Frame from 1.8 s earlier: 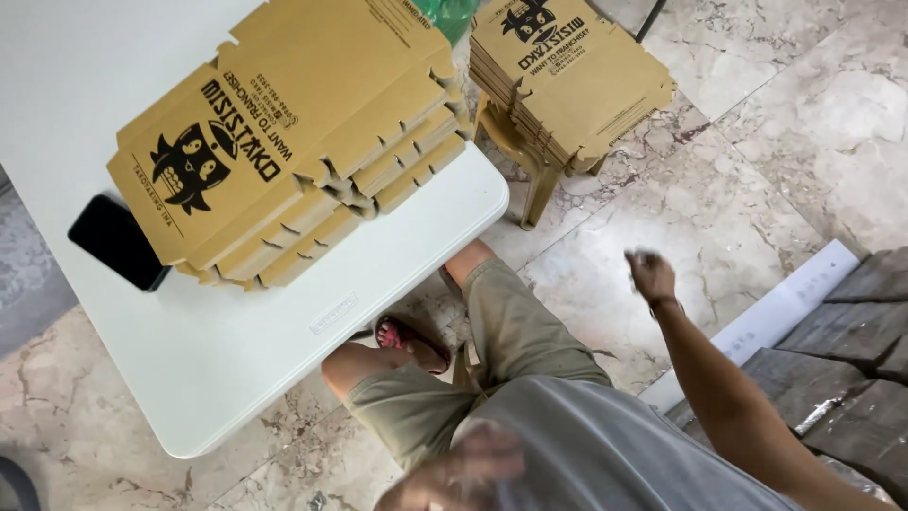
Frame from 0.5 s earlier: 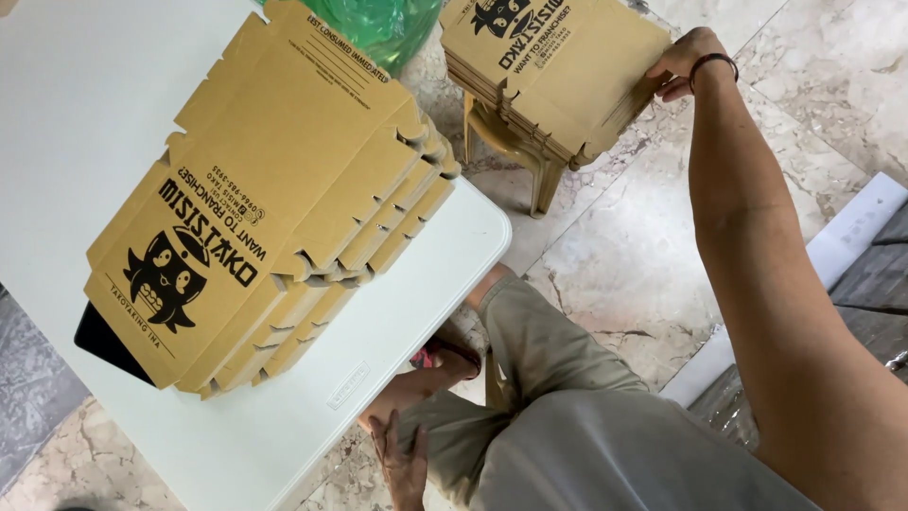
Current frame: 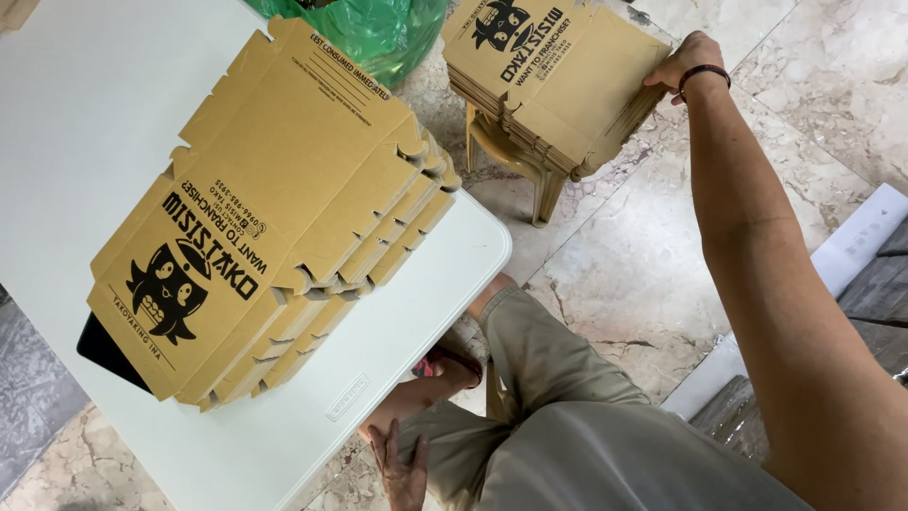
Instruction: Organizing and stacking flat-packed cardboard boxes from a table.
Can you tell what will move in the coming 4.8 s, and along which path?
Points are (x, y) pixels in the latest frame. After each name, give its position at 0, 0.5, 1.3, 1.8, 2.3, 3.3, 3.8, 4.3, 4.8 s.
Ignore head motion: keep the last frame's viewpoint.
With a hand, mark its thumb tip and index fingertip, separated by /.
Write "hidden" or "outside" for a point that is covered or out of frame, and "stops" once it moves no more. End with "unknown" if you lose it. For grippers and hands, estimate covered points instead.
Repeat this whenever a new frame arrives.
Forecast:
bundle of flat printed cardboard boxes: (558, 71) (562, 71) (565, 62) (562, 65) (563, 61) (575, 68) (785, 253) outside outside
left hand: (426, 441)/(394, 419) (428, 441)/(394, 420) (429, 441)/(396, 419) (429, 441)/(394, 418) (430, 442)/(395, 419) (430, 444)/(397, 421) (463, 407)/(443, 385) (463, 347)/(525, 316) outside/(409, 507)
right hand: (642, 81)/(669, 73) (645, 79)/(693, 46) (646, 80)/(672, 62) (645, 79)/(675, 64) (650, 75)/(684, 54) (621, 85)/(615, 88) (775, 73)/(782, 76) (867, 300)/(865, 221) (612, 405)/(587, 393)

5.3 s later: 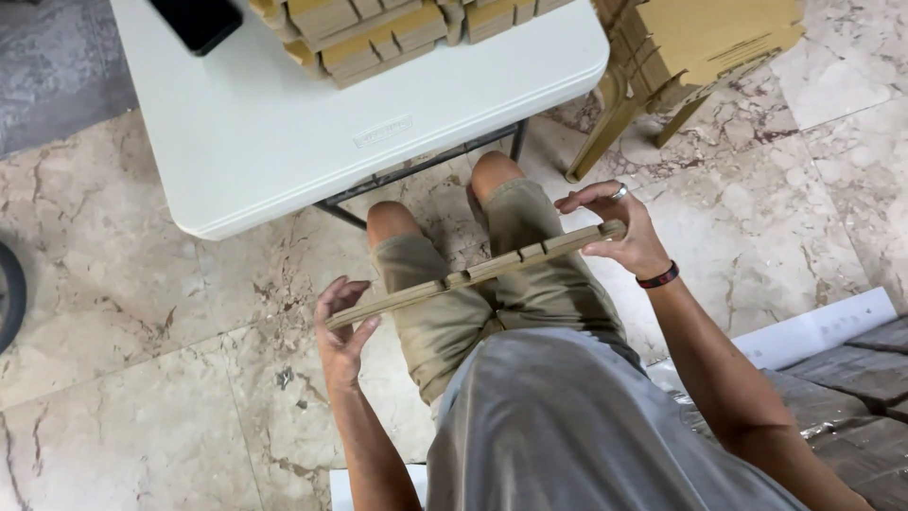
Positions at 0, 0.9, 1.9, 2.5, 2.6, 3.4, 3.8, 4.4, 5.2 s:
bundle of flat printed cardboard boxes: (477, 274) (480, 276) (475, 274) (474, 272) (476, 273) (481, 262) (482, 275) (477, 269) (475, 249)
thin bunch of flat printed cardboard boxes: (717, 31) (717, 31) outside outside outside (582, 113) (480, 232) (458, 266) hidden
left hand: (387, 314)/(354, 279) (403, 277)/(401, 273) (394, 283)/(390, 285) (395, 281)/(380, 289) (394, 282)/(388, 283) (408, 274)/(401, 271) (367, 258)/(388, 273) (394, 279)/(392, 275) (381, 315)/(346, 279)
right hand: (568, 256)/(567, 204) (573, 152)/(611, 164) (659, 54)/(684, 54) (669, 41)/(691, 47) (695, 9)/(714, 12) unknown

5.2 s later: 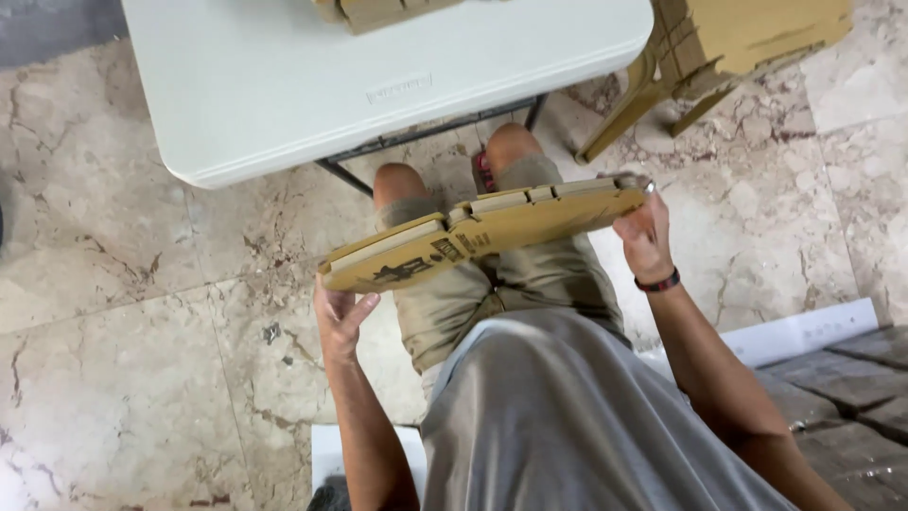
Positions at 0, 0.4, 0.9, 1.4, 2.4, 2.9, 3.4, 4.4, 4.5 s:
bundle of flat printed cardboard boxes: (485, 234) (491, 264) (486, 244) (492, 248) (519, 222) (483, 218) (447, 257) (480, 283) (488, 290)
left hand: (381, 293)/(347, 252) (391, 310)/(360, 265) (391, 283)/(363, 259) (398, 279)/(371, 240) (413, 273)/(419, 270) (489, 257)/(496, 244) (373, 268)/(391, 259) (417, 226)/(435, 253) (406, 236)/(434, 255)
right hand: (612, 219)/(613, 177) (636, 245)/(593, 203) (585, 235)/(586, 217) (578, 239)/(580, 220) (606, 207)/(572, 173) unknown

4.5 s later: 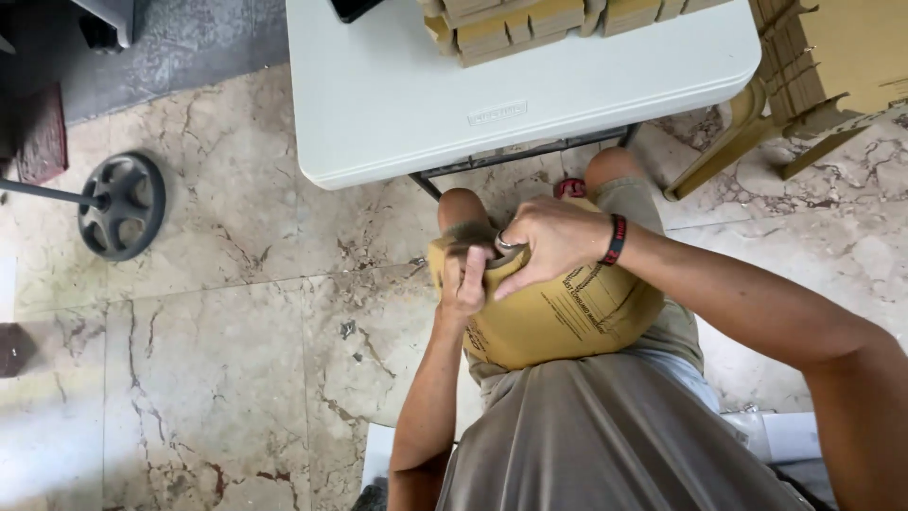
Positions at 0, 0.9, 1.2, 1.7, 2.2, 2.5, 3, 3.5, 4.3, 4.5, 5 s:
bundle of flat printed cardboard boxes: (546, 301) (516, 319) (526, 325) (530, 316) (524, 314) (526, 314) (523, 309) (518, 309) (516, 300) stops
left hand: (475, 242)/(499, 263) (423, 269)/(445, 306) (418, 276)/(442, 312) (425, 278)/(446, 310) (427, 273)/(448, 303) (429, 273)/(448, 304) (435, 271)/(454, 303) (437, 268)/(454, 300) (441, 251)/(456, 287) stops
right hand: (493, 290)/(533, 265) (576, 325)/(570, 318) (576, 328)/(576, 329) (590, 298)/(559, 283) (589, 315)/(564, 277) (585, 301)/(564, 265) (578, 315)/(558, 282) (572, 294)/(547, 282) (562, 286)/(540, 266) (562, 310)/(540, 268) (560, 297)/(542, 262)

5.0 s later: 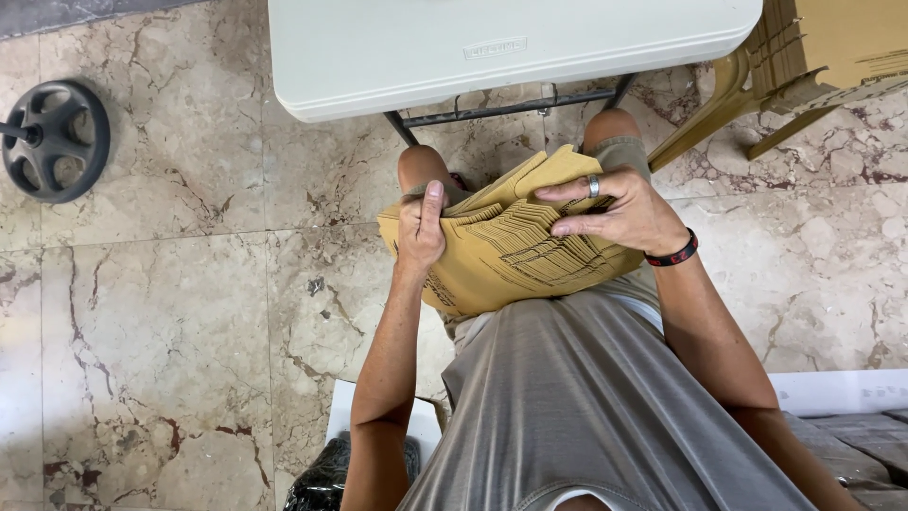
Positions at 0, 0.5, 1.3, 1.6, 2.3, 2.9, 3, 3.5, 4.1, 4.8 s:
right hand: (556, 235)/(542, 197) (553, 218)/(529, 200) (546, 209)/(508, 196) (524, 244)/(511, 195) (526, 233)/(514, 197) (517, 245)/(499, 205) (513, 248)/(499, 205) (516, 240)/(503, 206) (515, 212)/(493, 199) (510, 241)/(500, 204)

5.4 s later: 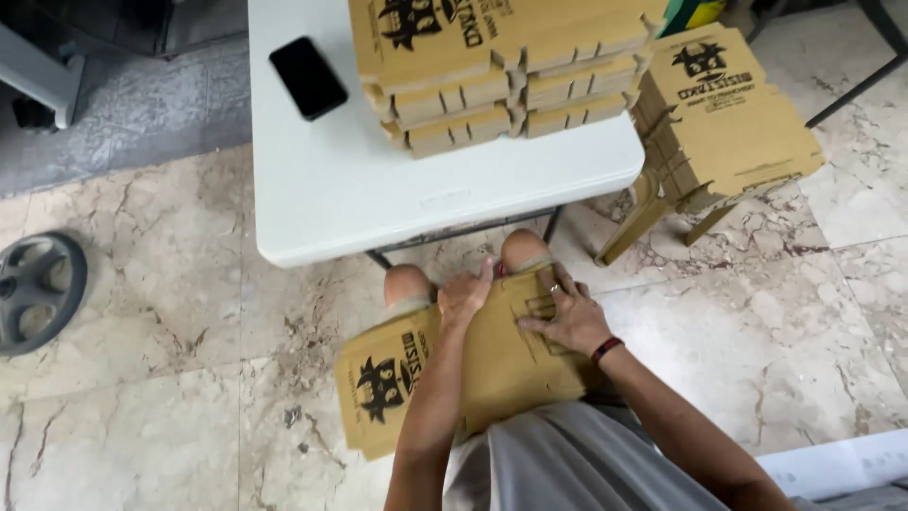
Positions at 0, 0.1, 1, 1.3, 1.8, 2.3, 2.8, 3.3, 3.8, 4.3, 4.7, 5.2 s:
bundle of flat printed cardboard boxes: (475, 358) (468, 363) (470, 319) (486, 306) (489, 310) (513, 253) outside (509, 4) (506, 7) outside (504, 6) (504, 6)
left hand: (491, 264)/(475, 291) (485, 259)/(472, 280) (365, 357)/(349, 341) (387, 347)/(378, 333) (379, 342)/(380, 331) (347, 290)/(332, 275) outside outside/(326, 7) (402, 87)/(383, 66) (403, 93)/(381, 78) (346, 162)/(332, 148) (337, 188)/(337, 183)
right hand: (516, 326)/(543, 276) (518, 328)/(545, 278) (574, 276)/(578, 239) (589, 298)/(596, 277) (606, 291)/(596, 274) (663, 225)/(660, 202) outside outside (679, 52)/(651, 57) (650, 41)/(673, 41) (756, 104)/(774, 108) (785, 161)/(810, 163)

